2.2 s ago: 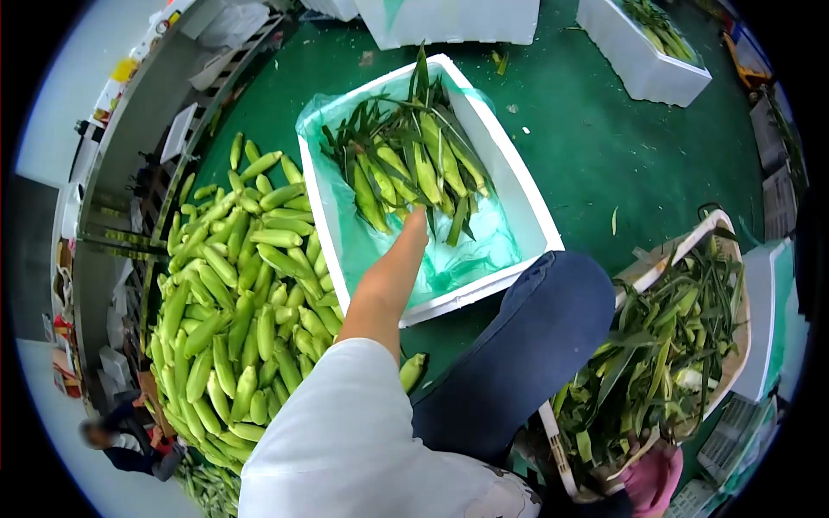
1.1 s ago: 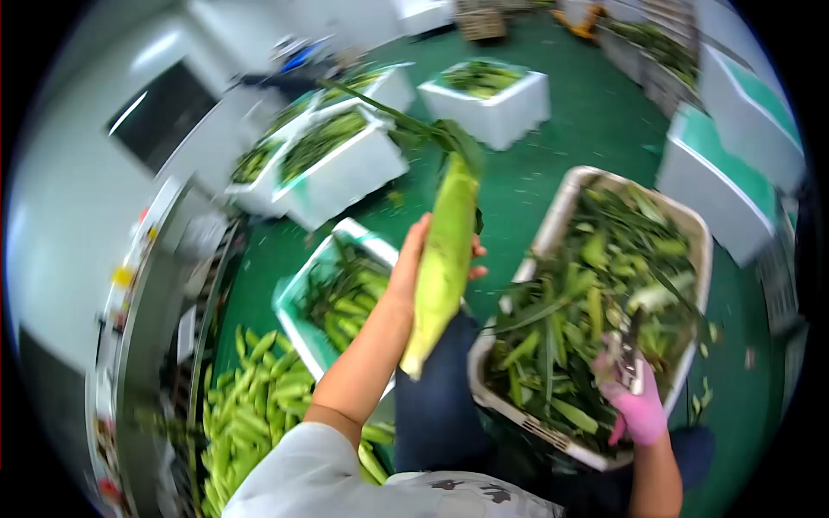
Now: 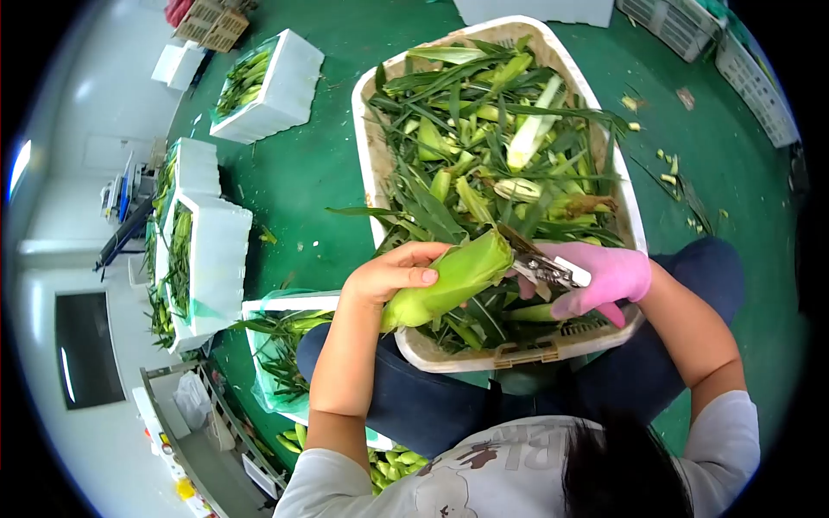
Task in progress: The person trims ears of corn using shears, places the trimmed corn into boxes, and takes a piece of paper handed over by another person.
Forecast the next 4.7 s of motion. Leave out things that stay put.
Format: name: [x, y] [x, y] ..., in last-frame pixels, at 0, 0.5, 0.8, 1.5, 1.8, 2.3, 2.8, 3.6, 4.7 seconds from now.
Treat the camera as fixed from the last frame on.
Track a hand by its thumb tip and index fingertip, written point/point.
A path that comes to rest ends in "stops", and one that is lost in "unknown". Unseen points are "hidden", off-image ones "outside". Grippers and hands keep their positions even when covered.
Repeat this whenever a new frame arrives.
pruning shears with pink handles: [541, 267] [540, 260] [555, 216] [511, 243] [509, 267] [525, 261] [504, 248] [480, 340] [503, 347]
ear of corn in green husk: [447, 281] [462, 238] [457, 227] [436, 211] [412, 215] [393, 289] [418, 302] [319, 458] hidden
left hand: [433, 276]/[469, 262] [458, 218]/[470, 204] [428, 202]/[454, 194] [393, 216]/[405, 194] [335, 207]/[384, 185] [365, 220]/[417, 215] [384, 297]/[431, 279] [297, 464]/[312, 445] [292, 351]/[299, 346]
right hand: [553, 314]/[520, 281] [533, 286]/[515, 268] [546, 237]/[530, 238] [488, 263]/[495, 242] [495, 297]/[492, 281] [524, 291]/[493, 259] [492, 267]/[486, 256] [494, 317]/[469, 328] [536, 322]/[494, 332]

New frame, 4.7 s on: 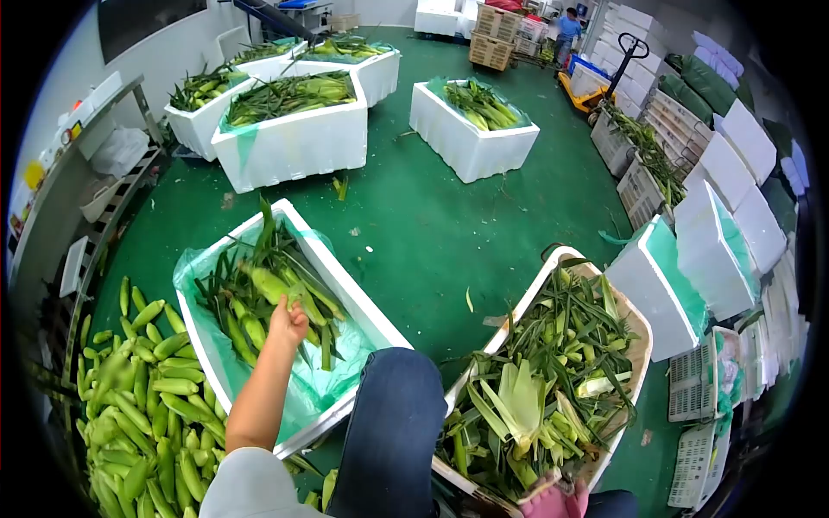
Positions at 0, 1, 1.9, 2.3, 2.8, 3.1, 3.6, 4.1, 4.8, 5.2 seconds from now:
pruning shears with pink handles: [547, 484] [618, 429] [606, 451] [584, 449] [566, 462] [556, 438] [580, 486] [565, 445] hidden hidden
ear of corn in green husk: [276, 291] [589, 402] [556, 430] [555, 433] [541, 370] [543, 398] [512, 423] [286, 468] hidden hidden
ear of corn in green husk: hidden hidden hidden hidden hidden hidden hidden hidden [249, 321] [256, 304]
left hand: [280, 294]/[293, 301] [581, 423]/[597, 379] [572, 421]/[556, 433] [573, 432]/[559, 432] [547, 339]/[542, 341] [556, 391]/[541, 378] [535, 365]/[568, 383] [276, 439]/[296, 423] [265, 346]/[257, 320] [247, 310]/[254, 307]
right hand: [583, 480]/[554, 473] [611, 445]/[614, 421] [597, 467]/[584, 459] [577, 460]/[564, 448] [560, 480]/[544, 464] [549, 446]/[541, 432] [589, 507]/[575, 509] [583, 448]/[553, 443] [540, 450]/[518, 441] [547, 442]/[523, 436]

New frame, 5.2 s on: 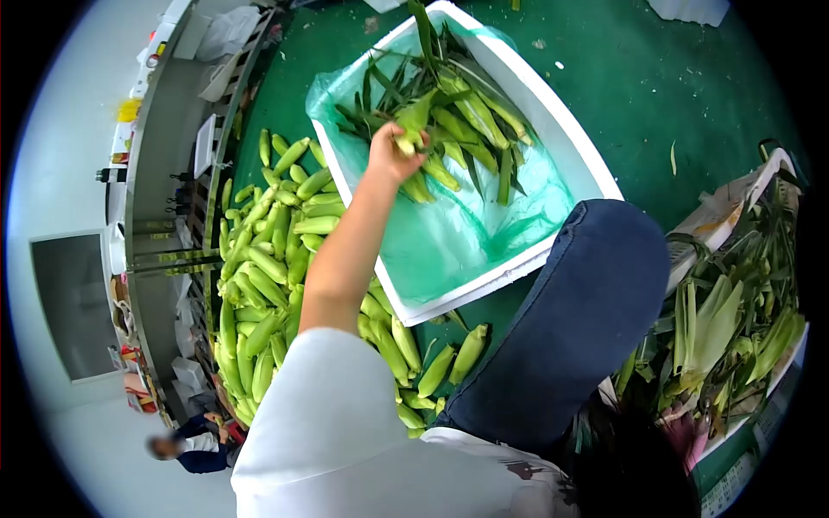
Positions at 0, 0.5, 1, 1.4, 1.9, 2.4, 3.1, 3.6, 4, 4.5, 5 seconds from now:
pruning shears with pink handles: hidden hidden [752, 441] [735, 439] [721, 438] [722, 458] [720, 425] [730, 431] [730, 436] [755, 432] hidden
ear of corn in green husk: [413, 120] hidden [750, 433] [752, 401] [722, 392] [720, 423] [760, 388] [754, 366] [736, 414] [741, 397] [296, 304]
left hand: [400, 129]/[411, 125] [698, 482]/[742, 453] [751, 434]/[755, 397] [749, 405]/[755, 371] [728, 401]/[720, 370] [727, 430]/[723, 389] [769, 370]/[769, 337] [771, 331]/[759, 323] [740, 416]/[737, 395] [770, 351]/[762, 367] [284, 282]/[313, 278]

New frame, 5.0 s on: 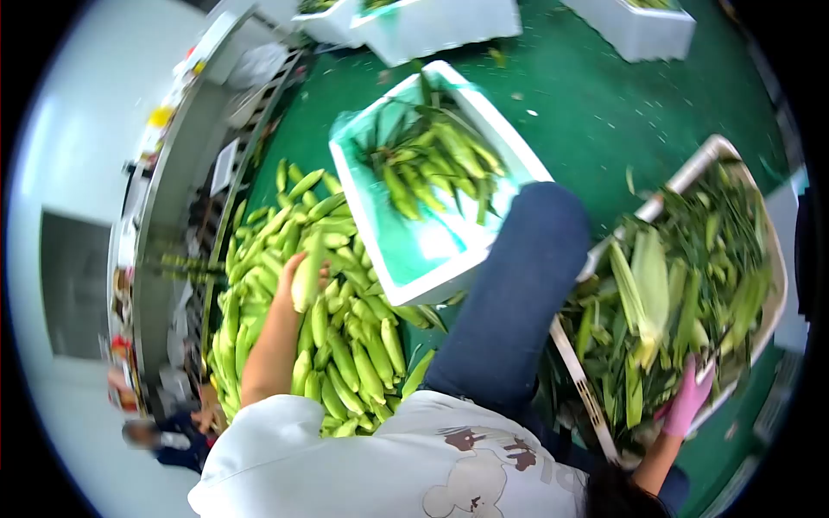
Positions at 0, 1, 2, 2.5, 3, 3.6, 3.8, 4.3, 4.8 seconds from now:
pruning shears with pink handles: hidden hidden [708, 379] [710, 381] [682, 372] [719, 343] [712, 353] [725, 370] [721, 375]
ear of corn in green husk: hidden [399, 142] [689, 324] [697, 325] [725, 281] [732, 289] [725, 276] [728, 291] [716, 325]
left hand: [302, 252]/[324, 255] [409, 156]/[421, 158] [689, 347]/[704, 308] [692, 349]/[712, 307] [739, 268]/[731, 227] [738, 285]/[731, 261] [729, 251]/[721, 249] [735, 252]/[734, 263] [725, 327]/[721, 312]
right hand: [694, 358]/[707, 347] [686, 366]/[695, 355] [693, 390]/[712, 367] [700, 391]/[702, 363] [678, 379]/[659, 366] [712, 344]/[713, 329] [702, 350]/[700, 343] [725, 365]/[715, 351] [719, 361]/[713, 342]

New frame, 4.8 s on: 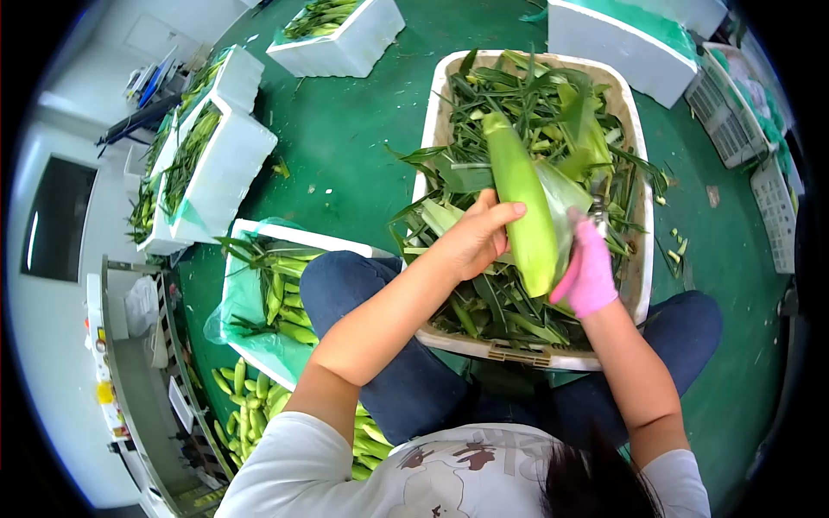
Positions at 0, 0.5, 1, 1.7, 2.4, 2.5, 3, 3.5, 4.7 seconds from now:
pruning shears with pink handles: [597, 218] [558, 249] [618, 125] [515, 227] [595, 228] [591, 233] [575, 240] [549, 222] [534, 290]
ear of corn in green husk: [522, 207] [233, 424] hidden hidden hidden hidden hidden hidden hidden
ear of corn in green husk: hidden hidden hidden [273, 260] [530, 184] [531, 197] [481, 204] [496, 173] [468, 200]
left hand: [521, 202]/[523, 189] [219, 426]/[229, 411] [262, 318]/[265, 314] [244, 264]/[256, 245] [532, 212]/[511, 163] [527, 223]/[516, 173] [483, 160]/[490, 170] [486, 157]/[479, 150] [480, 182]/[479, 175]
right hand: [575, 216]/[562, 207] [581, 222]/[562, 220] [643, 131]/[619, 118] [520, 229]/[523, 201] [580, 251]/[594, 202] [577, 247]/[591, 199] [576, 261]/[546, 252] [530, 228]/[536, 214] [520, 315]/[510, 287]

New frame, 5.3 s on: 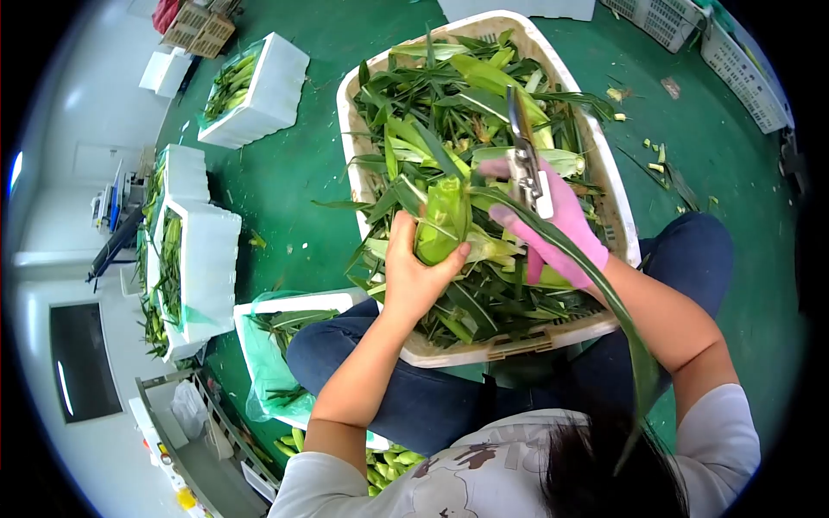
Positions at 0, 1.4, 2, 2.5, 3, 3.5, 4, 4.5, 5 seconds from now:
pruning shears with pink handles: [530, 179] [502, 207] [502, 214] [501, 194] [539, 156] [511, 248] [516, 196] [536, 179] [495, 255]
ear of corn in green husk: [443, 223] [455, 251] [426, 221] [440, 217] [410, 238] [435, 207] [434, 213] [439, 219] [403, 240]
left hand: [465, 248]/[433, 213] [441, 219]/[450, 204] [401, 199]/[413, 187] [445, 230]/[426, 199] [377, 209]/[422, 188] [458, 239]/[422, 203] [439, 244]/[395, 190] [435, 255]/[407, 214] [368, 218]/[419, 208]
right hand: [504, 210]/[502, 178] [477, 246]/[465, 212] [484, 258]/[487, 219] [477, 231]/[477, 193] [531, 201]/[519, 166] [507, 280]/[497, 218] [520, 215]/[501, 213] [532, 211]/[534, 197] [486, 295]/[487, 271]

